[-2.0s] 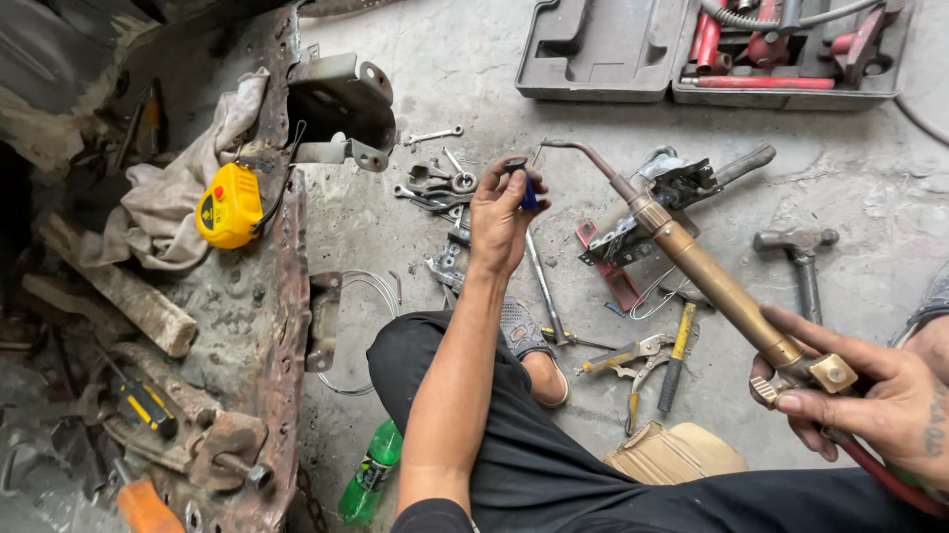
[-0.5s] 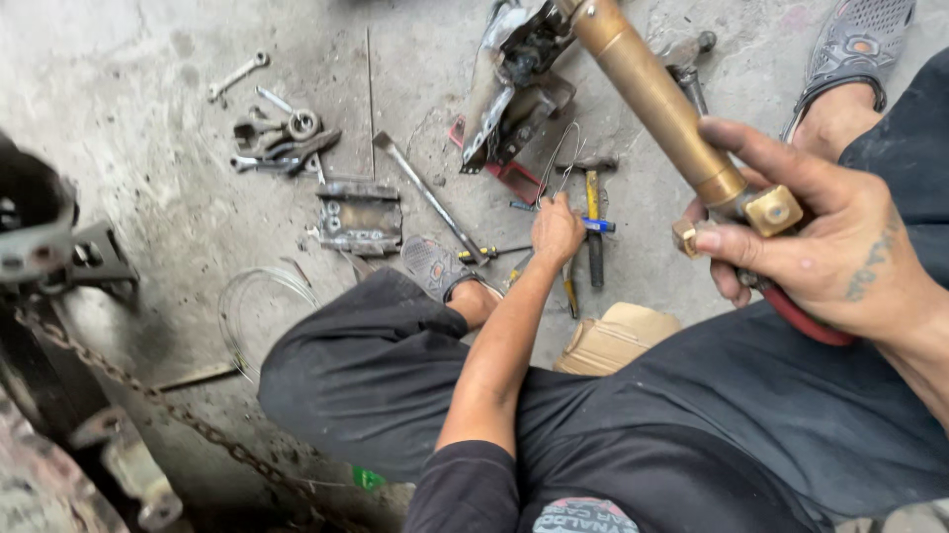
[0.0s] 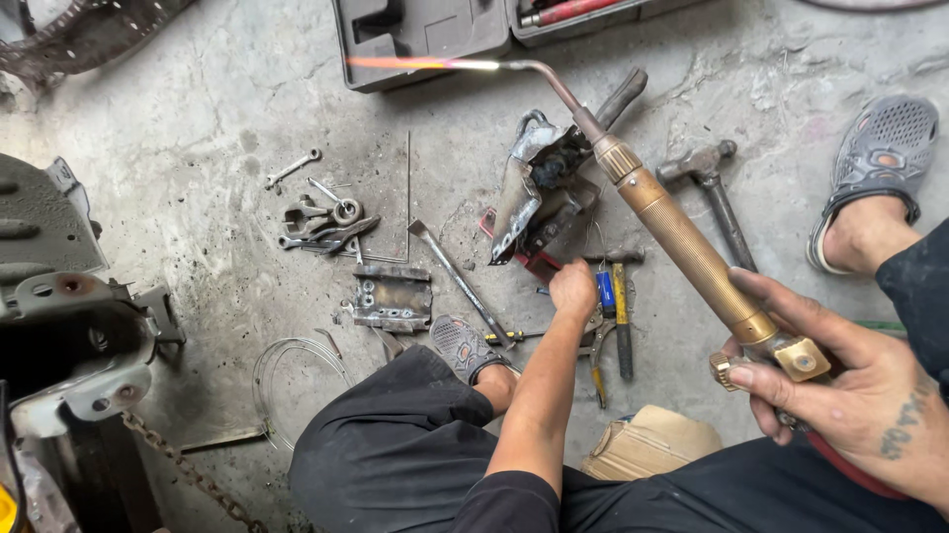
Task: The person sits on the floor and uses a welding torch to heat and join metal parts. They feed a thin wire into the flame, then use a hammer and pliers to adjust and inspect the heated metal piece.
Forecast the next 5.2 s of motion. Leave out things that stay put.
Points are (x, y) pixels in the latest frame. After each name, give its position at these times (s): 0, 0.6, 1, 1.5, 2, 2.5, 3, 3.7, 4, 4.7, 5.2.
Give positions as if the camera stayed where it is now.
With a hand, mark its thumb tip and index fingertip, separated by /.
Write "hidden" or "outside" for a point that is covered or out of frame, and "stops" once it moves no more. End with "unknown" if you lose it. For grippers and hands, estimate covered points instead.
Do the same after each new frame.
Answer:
brass welding torch: (679, 240) (675, 232) (733, 208) (748, 251) (693, 259) (621, 226) (611, 214) (628, 213) (613, 209) stops
thin bent filler wire: (596, 249) (596, 255) (583, 260) (586, 275) (511, 280) (526, 262) (537, 269) (573, 296) (546, 289) (551, 281) (558, 270)
left hand: (583, 265)/(582, 267) (591, 275)/(586, 276) (585, 284)/(575, 283) (566, 317)/(567, 305) (499, 291)/(509, 273) (519, 283)/(519, 259) (538, 286)/(532, 261) (588, 324)/(583, 336) (551, 304)/(563, 293) (553, 294)/(565, 285) (561, 279)/(570, 274)
right hand: (748, 380)/(742, 288) (754, 365)/(733, 348) (807, 387)/(803, 241) (814, 433)/(793, 274) (746, 348)/(718, 270) (675, 276)/(628, 236) (660, 264)/(625, 227) (695, 261)/(645, 220) (667, 256)/(628, 219) (674, 253)/(632, 212) (677, 258)/(637, 213)

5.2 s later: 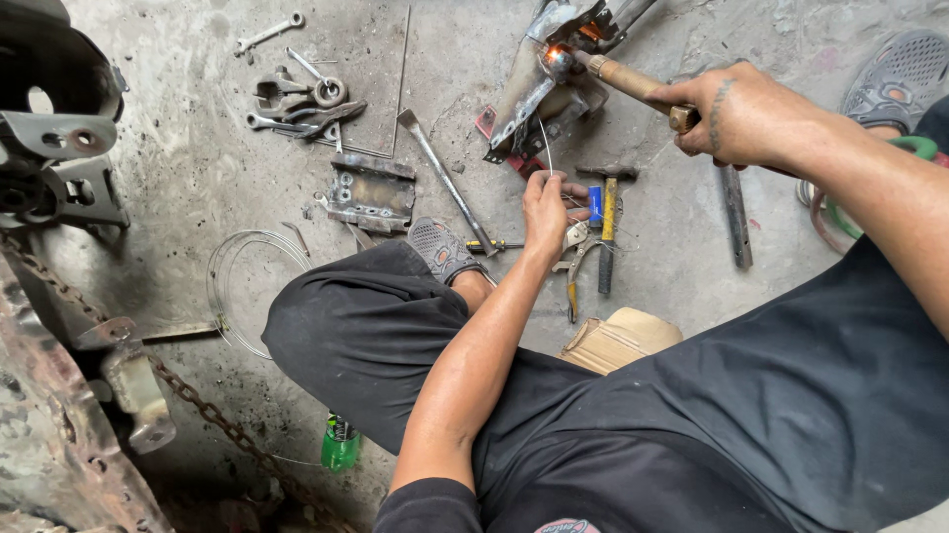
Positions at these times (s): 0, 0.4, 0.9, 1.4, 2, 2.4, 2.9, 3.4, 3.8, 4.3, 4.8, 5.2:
right hand: (686, 143)/(653, 95) (686, 144)/(654, 93) (671, 145)/(666, 82) (696, 143)/(664, 83) (676, 141)/(669, 84) (667, 126)/(661, 82) (667, 127)/(659, 82) (670, 126)/(664, 83) (671, 126)/(666, 84) (668, 125)/(662, 84) (667, 127)/(657, 86) (662, 127)/(654, 86)

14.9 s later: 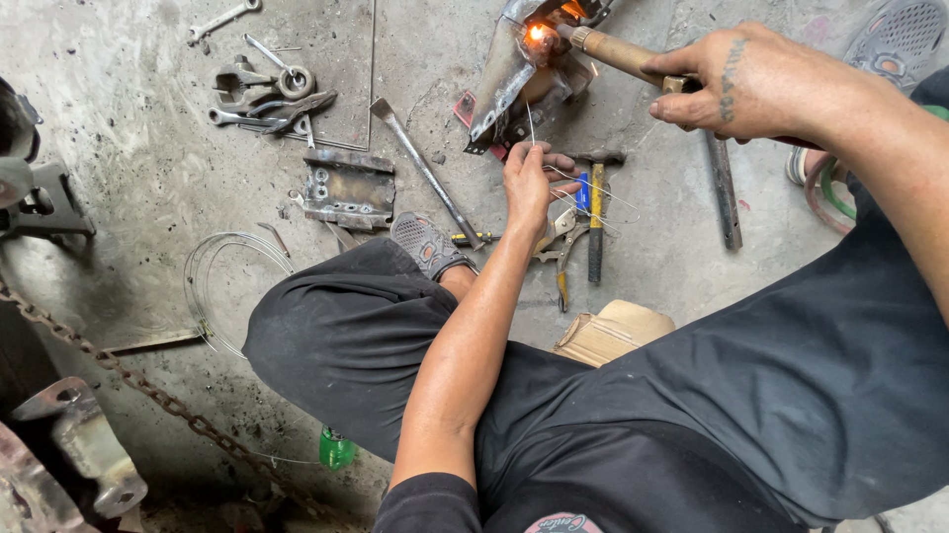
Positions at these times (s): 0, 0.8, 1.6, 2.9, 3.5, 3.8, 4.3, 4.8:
thin bent filler wire: (532, 144) (534, 143) (531, 140) (532, 140) (534, 152) (531, 153) (547, 176) (542, 167)
left hand: (536, 147)/(549, 146) (536, 146)/(549, 145) (534, 143)/(545, 142) (534, 144)/(546, 141) (541, 151)/(548, 139) (533, 160)/(546, 162) (547, 184)/(543, 195) (536, 173)/(552, 166)

